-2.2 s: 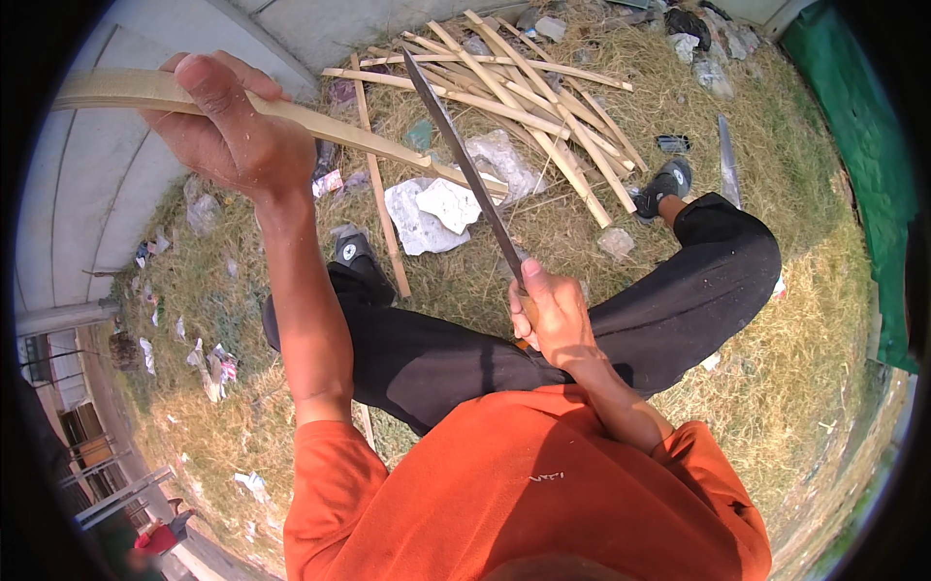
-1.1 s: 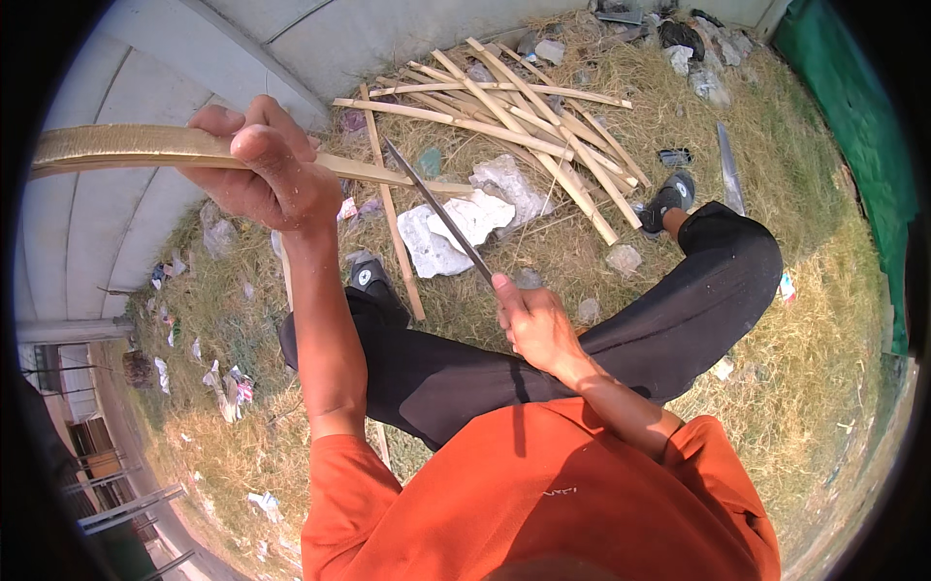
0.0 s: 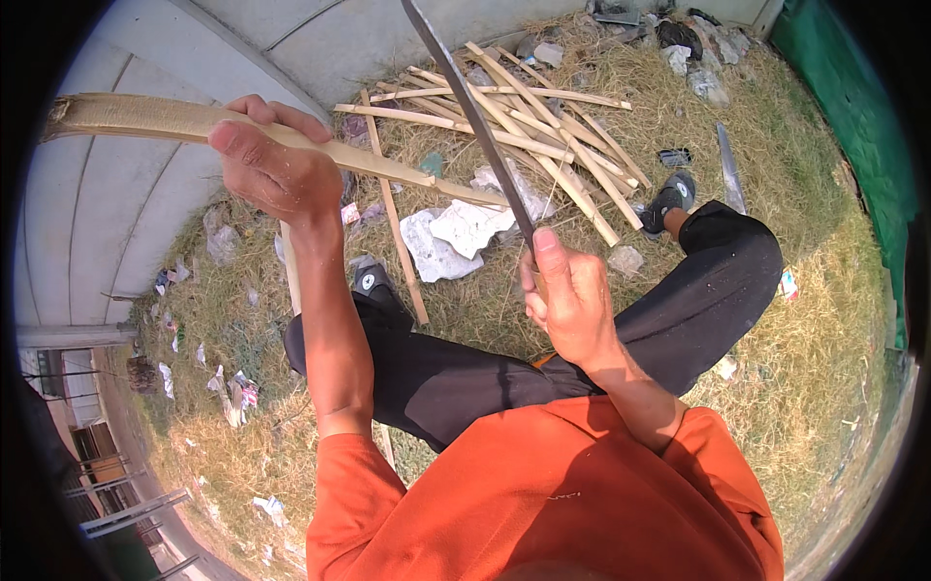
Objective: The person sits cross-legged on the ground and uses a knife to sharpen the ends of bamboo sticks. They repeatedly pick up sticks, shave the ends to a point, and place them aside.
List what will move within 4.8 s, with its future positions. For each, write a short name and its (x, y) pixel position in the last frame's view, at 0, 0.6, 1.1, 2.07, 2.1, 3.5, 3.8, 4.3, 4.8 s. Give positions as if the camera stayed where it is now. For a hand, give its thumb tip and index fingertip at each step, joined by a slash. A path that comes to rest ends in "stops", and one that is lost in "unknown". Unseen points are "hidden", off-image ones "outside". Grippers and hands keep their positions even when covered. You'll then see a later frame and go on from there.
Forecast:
machete with wooden handle: (492, 153) (585, 162) (475, 264) (473, 262) (484, 251) (555, 261) (535, 265) (531, 263) (509, 219)
split bamboo strip: (343, 154) (360, 149) (378, 147) (351, 168) (346, 166) (512, 150) stops
left hand: (211, 139)/(273, 103) (235, 124)/(297, 94) (273, 101)/(327, 87) (185, 156)/(261, 104) (183, 159)/(257, 107) (454, 128)/(433, 131) (401, 221)/(384, 219) (420, 307)/(413, 307) (390, 277)/(382, 272)
right hand: (542, 232)/(532, 283) (553, 282)/(535, 314) (530, 305)/(544, 346) (515, 309)/(526, 344) (524, 303)/(530, 338) (581, 317)/(563, 347) (566, 317)/(555, 349) (564, 316)/(550, 349) (511, 282)/(517, 305)

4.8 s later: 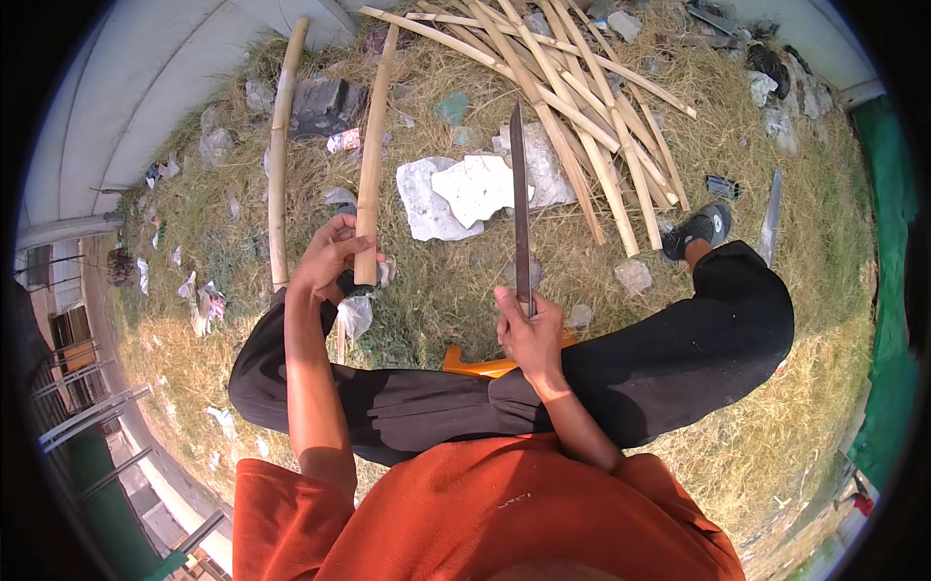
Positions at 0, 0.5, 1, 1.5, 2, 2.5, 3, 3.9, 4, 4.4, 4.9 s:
machete with wooden handle: (521, 215) (480, 214) (420, 183) (477, 159) (582, 181) (565, 213) (482, 231) (503, 217) (500, 210) (525, 183) (542, 186)
split bamboo strip: (372, 145) (461, 197) (403, 174) (311, 136) (312, 78) (325, 79) (308, 103) (303, 112) (302, 109) (312, 106) (306, 129)
left hand: (368, 242)/(361, 233) (506, 343)/(471, 311) (228, 61)/(304, 30) (140, 92)/(188, 36) (165, 78)/(248, 24) (201, 30)/(267, 14) (145, 81)/(217, 53) (156, 88)/(215, 85) (162, 88)/(208, 83) (191, 75)/(216, 90) (181, 96)/(203, 100)
right hand: (501, 291)/(501, 315) (465, 283)/(470, 285) (453, 299)/(456, 280) (519, 279)/(500, 272) (572, 252)/(548, 272) (571, 260)/(542, 282) (511, 297)/(516, 317) (525, 288)/(521, 310) (523, 290)/(515, 310) (549, 283)/(528, 306) (546, 287)/(527, 310)

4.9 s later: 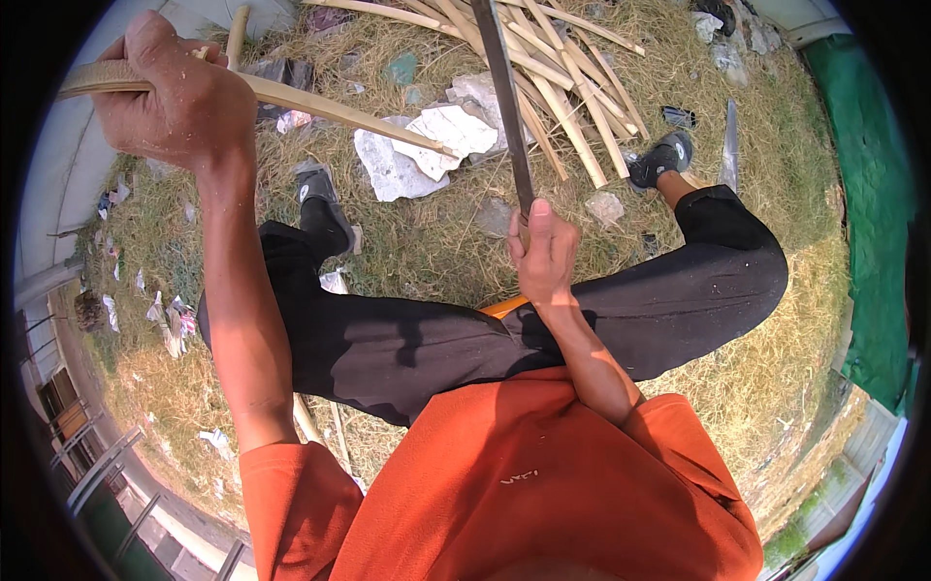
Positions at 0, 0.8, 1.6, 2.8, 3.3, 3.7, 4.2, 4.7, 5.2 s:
machete with wooden handle: (511, 116) (469, 160) (475, 149) (458, 143) (481, 192) (480, 188) (482, 169) (469, 199) (488, 166)
split bamboo strip: (265, 90) (247, 81) (252, 87) (268, 86) (252, 91) (247, 94) (249, 96) (248, 115) (258, 100)
left hand: (158, 24)/(175, 35) (76, 110)/(159, 41) (68, 132)/(164, 43) (172, 21)/(152, 53) (173, 41)/(149, 59) (172, 47)/(150, 64) (174, 62)/(154, 70) (166, 85)/(147, 86) (176, 63)/(161, 70)
right hand: (531, 212)/(513, 246) (507, 218)/(502, 249) (502, 187)/(508, 238) (500, 218)/(496, 260) (497, 231)/(506, 274) (496, 228)/(501, 269) (504, 219)/(503, 261) (495, 235)/(495, 281) (526, 211)/(503, 267)

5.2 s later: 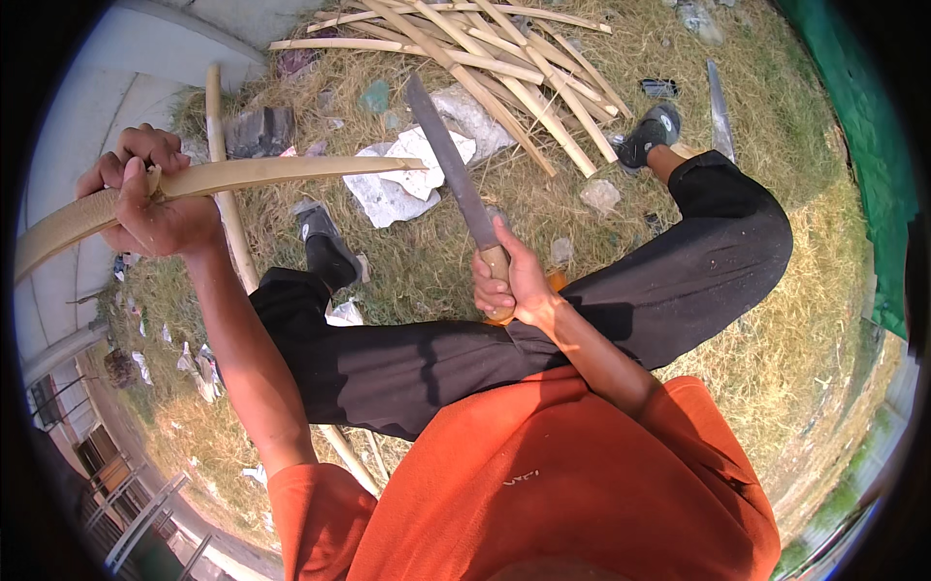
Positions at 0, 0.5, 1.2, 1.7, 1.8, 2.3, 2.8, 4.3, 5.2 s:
machete with wooden handle: (457, 177) (442, 206) (534, 116) outside outside hidden outside (398, 132) (412, 191)
split bamboo strip: (215, 176) (219, 175) (176, 147) (373, 57) (408, 29) outside hidden (78, 287) (69, 214)
left hand: (138, 165)/(128, 172) (141, 180)/(130, 185) (97, 229)/(105, 209) (259, 132)/(291, 85) (309, 112)/(367, 80) unknown
right hand: (503, 214)/(490, 273) (468, 241)/(483, 279) (489, 182)/(475, 208) outside/(467, 11) outside outside (538, 30)/(496, 45) (503, 284)/(494, 334) (494, 267)/(500, 312)

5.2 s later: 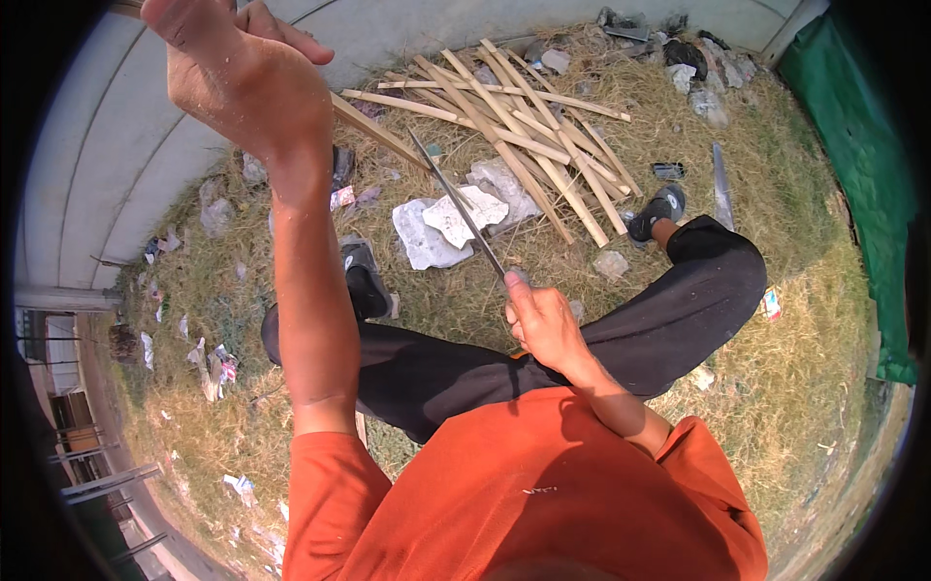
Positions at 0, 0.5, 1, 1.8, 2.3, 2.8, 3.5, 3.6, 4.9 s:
machete with wooden handle: (465, 215) (472, 217) (477, 193) (703, 209) (601, 180) (481, 203) (504, 229) (509, 207) (744, 270)
split bamboo strip: (340, 107) (325, 123) (361, 125) (361, 124) (355, 127) (345, 137) (341, 138) (342, 140) (362, 139)
left hand: (158, 2)/(247, 10) (130, 100)/(215, 62) (172, 72)/(263, 53) (136, 19)/(245, 13) (133, 89)/(248, 55) (121, 43)/(235, 28) (94, 90)/(220, 45) (94, 86)/(219, 44) (143, 45)/(239, 28)
right hand: (516, 273)/(516, 317) (519, 267)/(522, 315) (523, 235)/(521, 284) (659, 326)/(575, 342) (616, 302)/(578, 349) (550, 298)/(544, 341) (561, 281)/(548, 331) (566, 278)/(549, 328) (655, 334)/(588, 342)

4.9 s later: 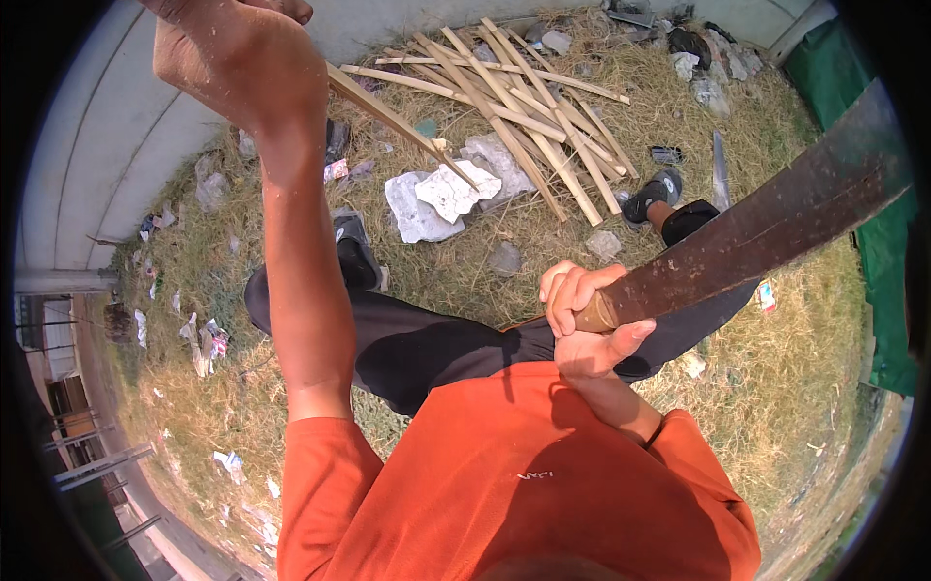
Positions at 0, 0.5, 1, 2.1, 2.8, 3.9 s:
machete with wooden handle: (742, 240) (489, 193) (468, 187) (464, 183) (548, 139) (485, 196)
split bamboo strip: (337, 80) (318, 71) (337, 85) (348, 79) (335, 77) (432, 83)
right hand: (645, 303)/(574, 309) (540, 244)/(529, 296) (499, 260)/(506, 291) (515, 264)/(515, 283) (553, 276)/(522, 293) (519, 265)/(522, 294)

